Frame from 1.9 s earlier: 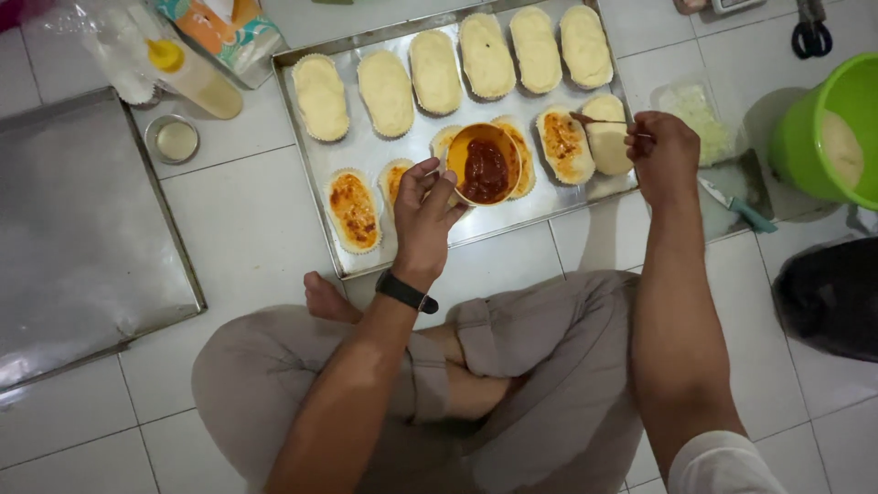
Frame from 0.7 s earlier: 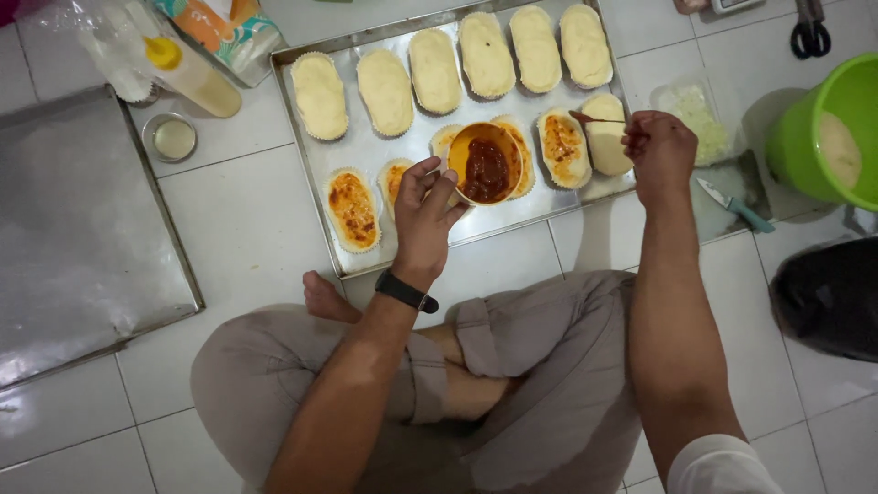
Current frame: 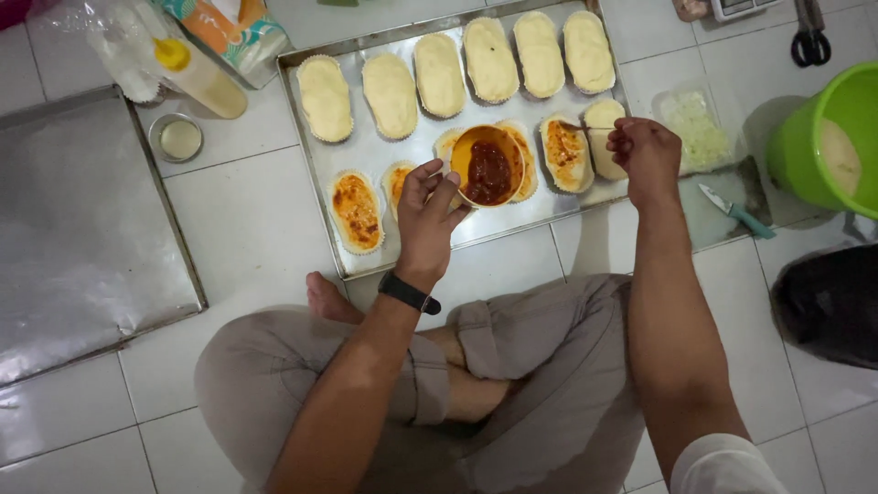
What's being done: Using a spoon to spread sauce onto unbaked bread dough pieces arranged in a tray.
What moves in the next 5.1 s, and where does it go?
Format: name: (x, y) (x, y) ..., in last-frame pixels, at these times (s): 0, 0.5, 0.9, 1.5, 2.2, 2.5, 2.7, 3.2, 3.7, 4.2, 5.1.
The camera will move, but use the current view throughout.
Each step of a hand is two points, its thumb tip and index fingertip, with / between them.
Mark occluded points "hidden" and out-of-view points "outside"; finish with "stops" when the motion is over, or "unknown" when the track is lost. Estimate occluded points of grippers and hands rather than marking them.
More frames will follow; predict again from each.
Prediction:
small metal spoon: (598, 128) (600, 128) (610, 138) (610, 175) (612, 171) (620, 171) (618, 178) (630, 161) (616, 156) (611, 146) (546, 172)
right hand: (631, 126)/(619, 123) (631, 123)/(619, 124) (645, 136)/(632, 135) (644, 169)/(636, 168) (649, 174)/(637, 171) (659, 171)/(652, 169) (651, 172)/(644, 172) (680, 152)/(662, 156) (644, 135)/(632, 144) (637, 135)/(622, 139) (582, 171)/(569, 168)

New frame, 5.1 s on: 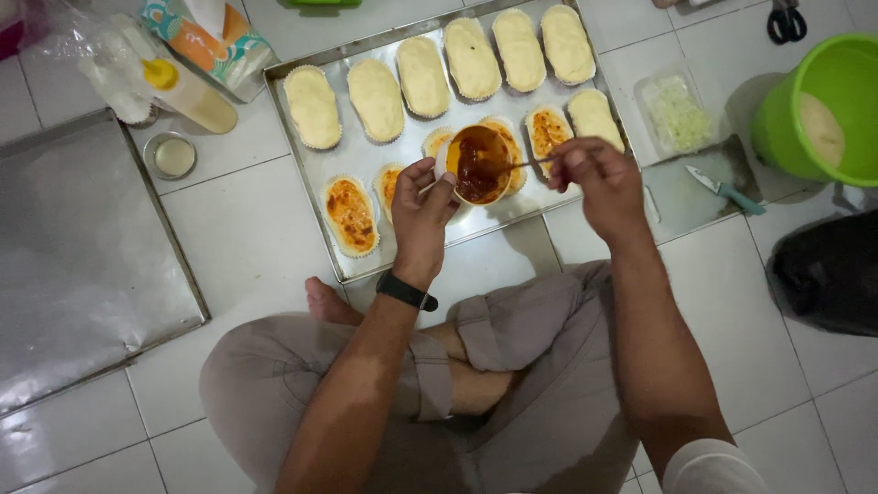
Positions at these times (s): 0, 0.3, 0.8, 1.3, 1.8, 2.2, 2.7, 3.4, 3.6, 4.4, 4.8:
small metal spoon: (530, 163) (551, 143) (611, 132) (600, 143) (597, 148) (616, 133) (603, 117) (591, 107) (579, 107) stops
right hand: (564, 159)/(551, 158) (599, 130)/(584, 132) (657, 121)/(641, 124) (639, 133)/(628, 132) (639, 136)/(626, 136) (649, 129)/(637, 126) (636, 78)/(623, 92) (606, 66)/(598, 85) (590, 68)/(584, 88) (595, 68)/(587, 71) (593, 69)/(584, 73)

